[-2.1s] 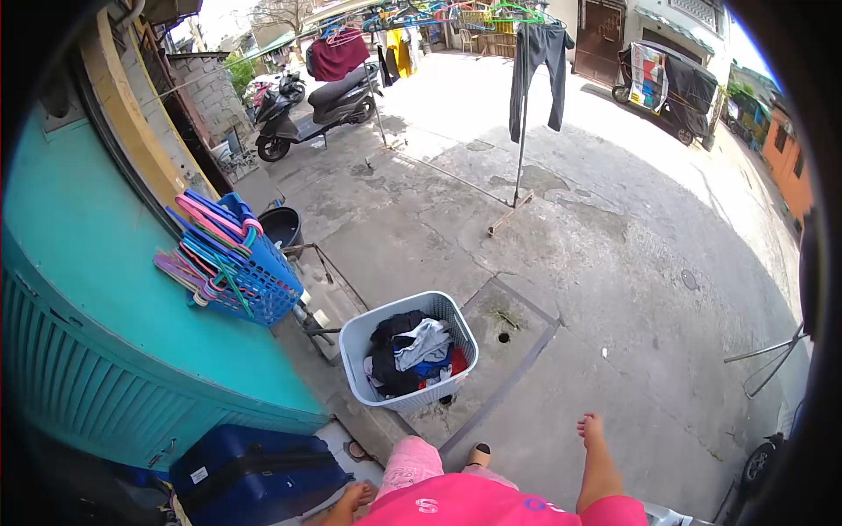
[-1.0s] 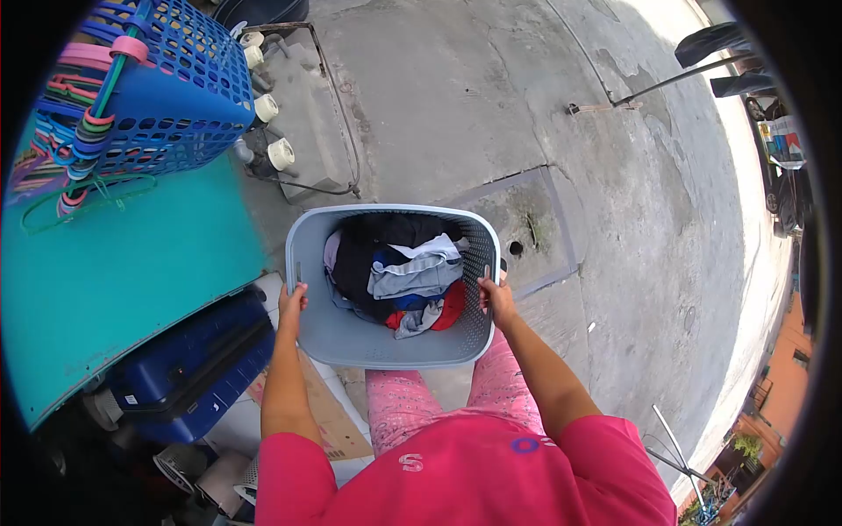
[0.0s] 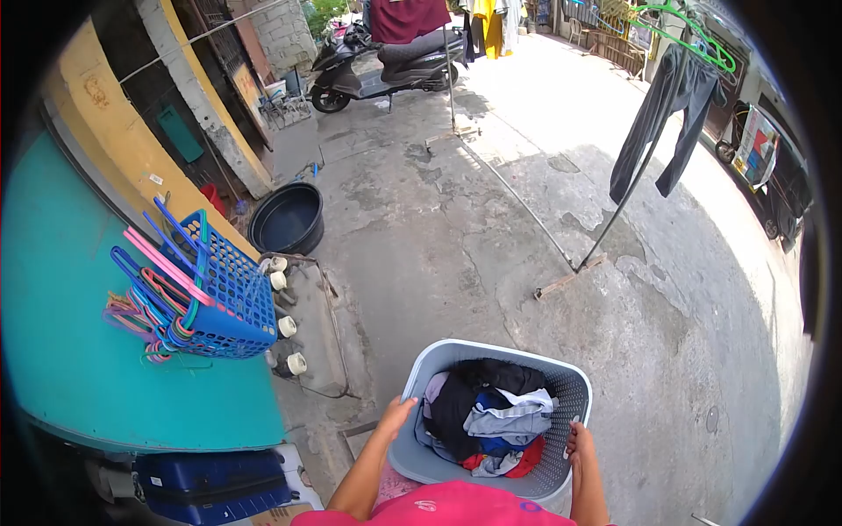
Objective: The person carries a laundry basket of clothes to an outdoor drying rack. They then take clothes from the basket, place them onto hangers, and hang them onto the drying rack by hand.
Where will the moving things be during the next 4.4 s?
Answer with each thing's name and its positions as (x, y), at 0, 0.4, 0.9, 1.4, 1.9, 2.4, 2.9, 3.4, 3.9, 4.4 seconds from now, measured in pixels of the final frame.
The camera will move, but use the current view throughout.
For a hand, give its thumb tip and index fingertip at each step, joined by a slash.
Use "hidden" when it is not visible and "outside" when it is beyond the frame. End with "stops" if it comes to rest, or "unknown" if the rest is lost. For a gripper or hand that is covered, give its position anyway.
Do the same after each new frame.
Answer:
gray laundry basket: (492, 421) (482, 316) (459, 205) (458, 182) (465, 191) stops
black shorts with white pockets: (500, 377) (500, 377) (500, 377) (500, 377) (500, 377) (481, 180) (469, 120) (450, 85) (447, 73) (424, 56)
left hand: (415, 396)/(413, 401) (427, 281)/(426, 288) (421, 179)/(420, 188) (427, 160)/(423, 163) (438, 165)/(435, 168) (440, 164)/(436, 166) (454, 132)/(455, 120) (442, 69)/(446, 67) (424, 62)/(435, 61) (401, 33)/(409, 27)
right hand: (570, 422)/(577, 432) (561, 356)/(564, 367) (528, 255)/(528, 264) (502, 212)/(500, 217) (503, 207)/(501, 212) (474, 184)/(475, 182) (476, 117)/(478, 120) (490, 77)/(487, 75) (487, 60)/(483, 52) (455, 52)/(452, 49)

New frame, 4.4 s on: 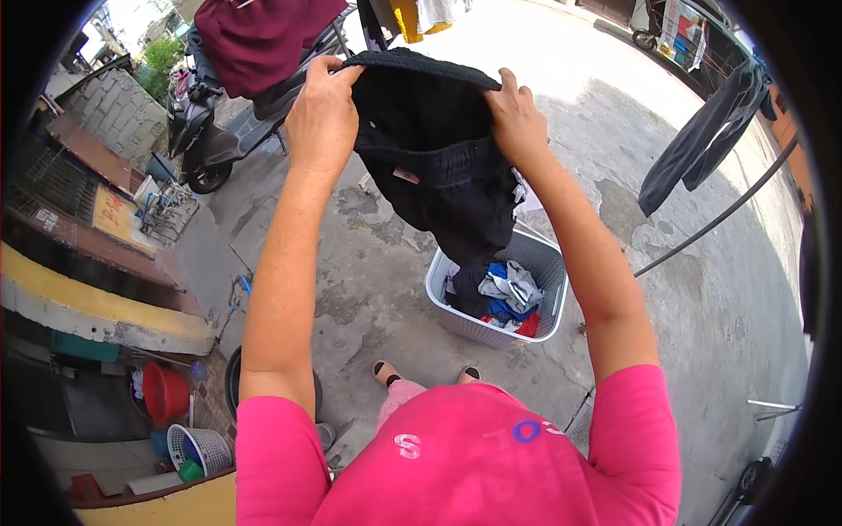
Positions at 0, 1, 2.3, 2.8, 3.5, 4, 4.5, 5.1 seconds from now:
black shorts with white pockets: (437, 151) (291, 233) (294, 191) (332, 163) (358, 158) (375, 171) (384, 160) (355, 142)
dusty pink plastic hanger: hidden outside outside outside (294, 90) (291, 99) (305, 95) (268, 68)
left hand: (339, 96)/(358, 65) (214, 193)/(206, 191) (250, 152)/(259, 144) (265, 120)/(278, 103) (267, 77)/(283, 68) (268, 95)/(275, 89) (286, 92)/(295, 87) (278, 69)/(296, 67)
right hand: (497, 109)/(485, 99) (211, 157)/(211, 150) outside outside (316, 123)/(320, 118) (311, 108)/(315, 105) (324, 109)/(323, 106) (278, 74)/(280, 68)

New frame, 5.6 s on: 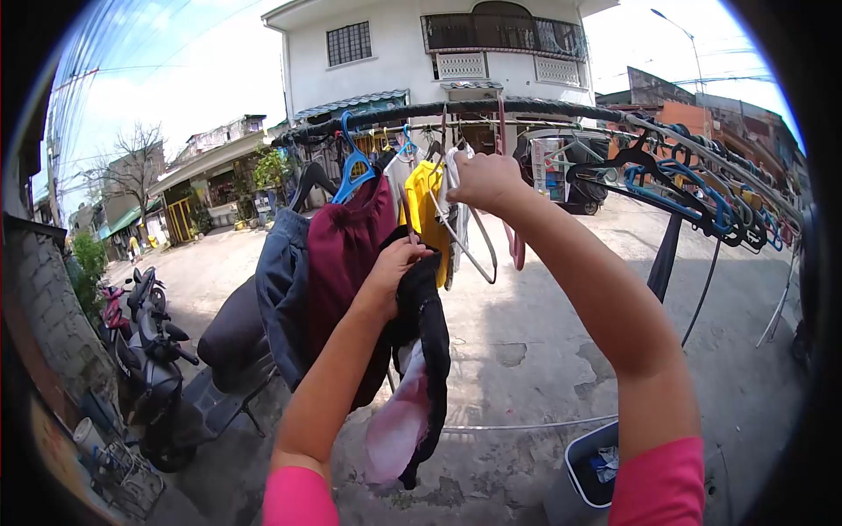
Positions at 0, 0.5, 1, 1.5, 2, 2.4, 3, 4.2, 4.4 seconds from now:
black shorts with white pockets: (410, 362) (442, 263) (421, 275) (414, 283) (386, 290) stops
gray shorts: (606, 463) (606, 463) (606, 463) (606, 463) (606, 463) (606, 463) (625, 449) (627, 461) (608, 458)
dusty pink plastic hanger: (413, 239) (413, 120) (408, 143) (423, 141) hidden hidden hidden hidden hidden
light pink plastic hanger: (513, 224) (556, 203) (559, 183) (624, 174) hidden hidden hidden hidden hidden
thin pale wire hanger: (463, 217) (544, 211) (558, 206) (617, 185) hidden hidden hidden hidden hidden
left hand: (419, 244)/(424, 240) (429, 121)/(432, 124) (411, 142)/(415, 154) (428, 206)/(439, 166) (491, 351)/(493, 309) (517, 417)/(519, 399) outside (621, 445)/(618, 453) (620, 446)/(609, 443)
right hand: (454, 188)/(467, 173) (532, 165)/(534, 161) (559, 176)/(558, 174) (622, 159)/(634, 169) (636, 250)/(638, 253) (710, 293)/(707, 278) (633, 464)/(633, 453) (648, 448)/(645, 438) (618, 462)/(622, 443)

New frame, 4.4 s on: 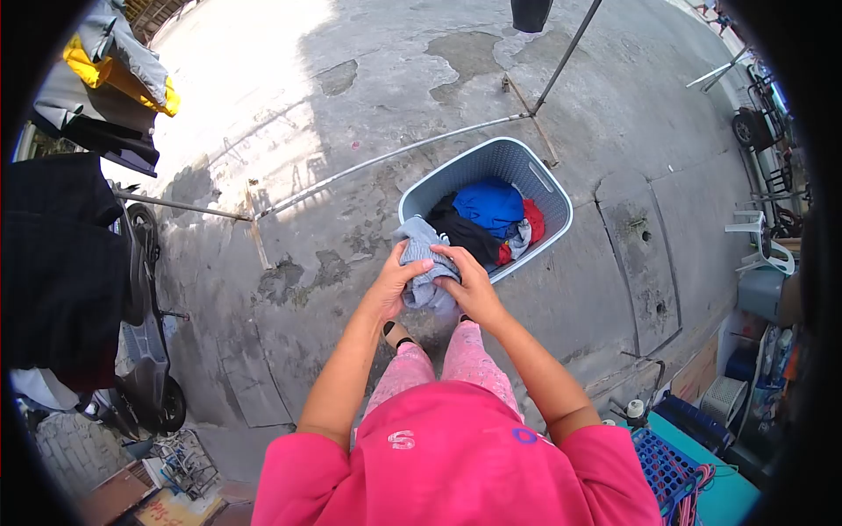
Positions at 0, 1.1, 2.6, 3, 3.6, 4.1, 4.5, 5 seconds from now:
gray shorts: (425, 266) (314, 215) (136, 309) (125, 304) (183, 232) (226, 220) (251, 227) (157, 203)
thin pale wire hanger: hidden hidden hidden outside (122, 39) (166, 77) (208, 94) (136, 58)
left hand: (429, 260)/(420, 237) (232, 216)/(244, 207) (47, 277)/(50, 226) unknown
right hand: (434, 287)/(436, 249) (372, 165)/(365, 153) unknown

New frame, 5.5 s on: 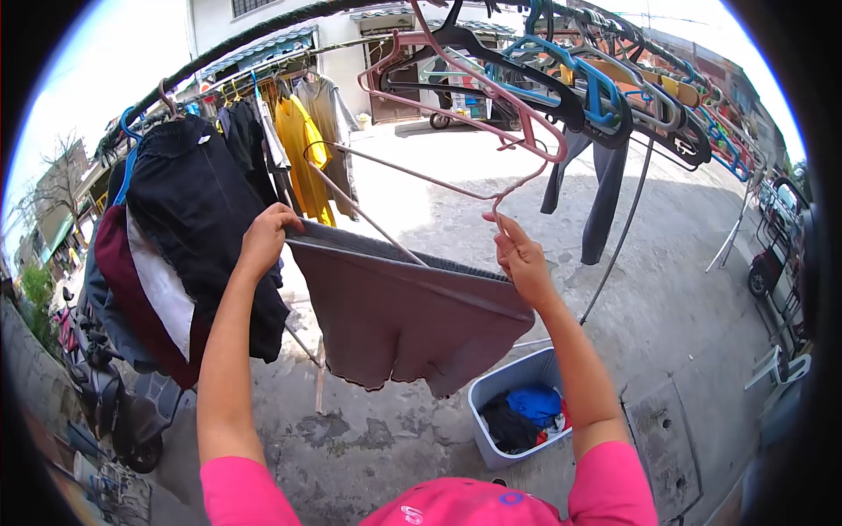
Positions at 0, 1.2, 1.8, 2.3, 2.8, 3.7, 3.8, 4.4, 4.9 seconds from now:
gray shorts: (405, 313) (423, 389) (379, 367) (426, 388) (430, 379) (441, 389) (440, 388) (432, 392) (460, 378)
thin pale wire hanger: (421, 204) (528, 306) (613, 52) (567, 92) (547, 142) stops
light gray plastic hanger: hidden hidden hidden hidden (589, 71) (582, 71) (580, 78) (595, 277) (527, 346)
left hand: (280, 227)/(298, 229) (407, 345)/(409, 344) (373, 328)/(372, 325) (395, 331)/(401, 324) (405, 343)/(417, 335) (415, 358)/(435, 341) (415, 362)/(432, 345) (406, 367)/(426, 349) (434, 362)/(457, 333)
right hand: (496, 238)/(486, 217) (562, 299)/(531, 291) outside (564, 18)/(556, 14) (614, 74)/(610, 59) (576, 43)/(586, 42) (579, 57)/(585, 54) (608, 265)/(614, 269) (522, 328)/(518, 333)

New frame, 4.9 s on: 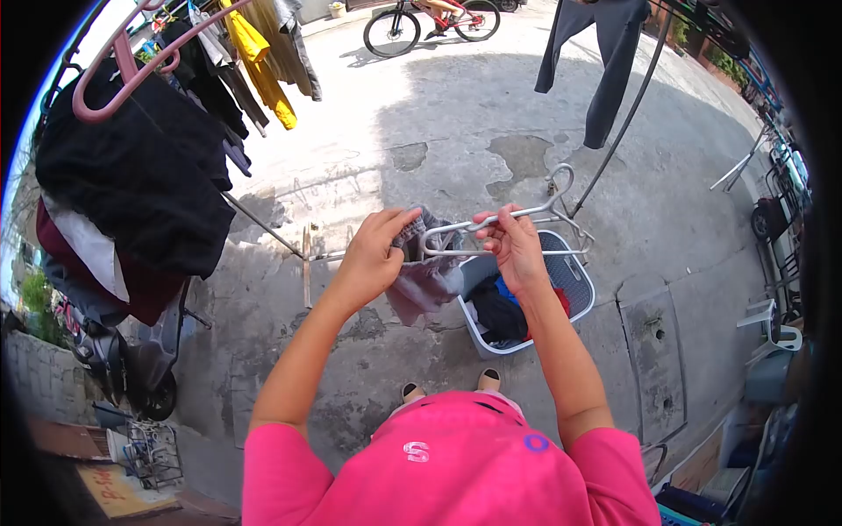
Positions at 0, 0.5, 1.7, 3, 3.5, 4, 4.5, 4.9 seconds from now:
gray shorts: (424, 270) (438, 273) (412, 249) (436, 269) (417, 292) (184, 135) (155, 143) (199, 198)
light gray plastic hanger: (510, 230) (527, 205) (404, 198) (413, 219) (381, 242) (133, 24) (105, 36) hidden
left hand: (390, 250)/(417, 212) (434, 198)/(447, 175) (316, 209)/(320, 203) (329, 214)/(334, 208) (328, 216)/(336, 187) (294, 314)/(290, 296) (292, 375)/(288, 362) (340, 359)/(339, 347)
right hand: (505, 207)/(500, 213) (493, 180)/(491, 178) (512, 225)/(510, 215) (512, 226)/(506, 198) (413, 273)/(390, 251) (141, 24)/(134, 31) (102, 33)/(105, 38) (315, 194)/(317, 185)

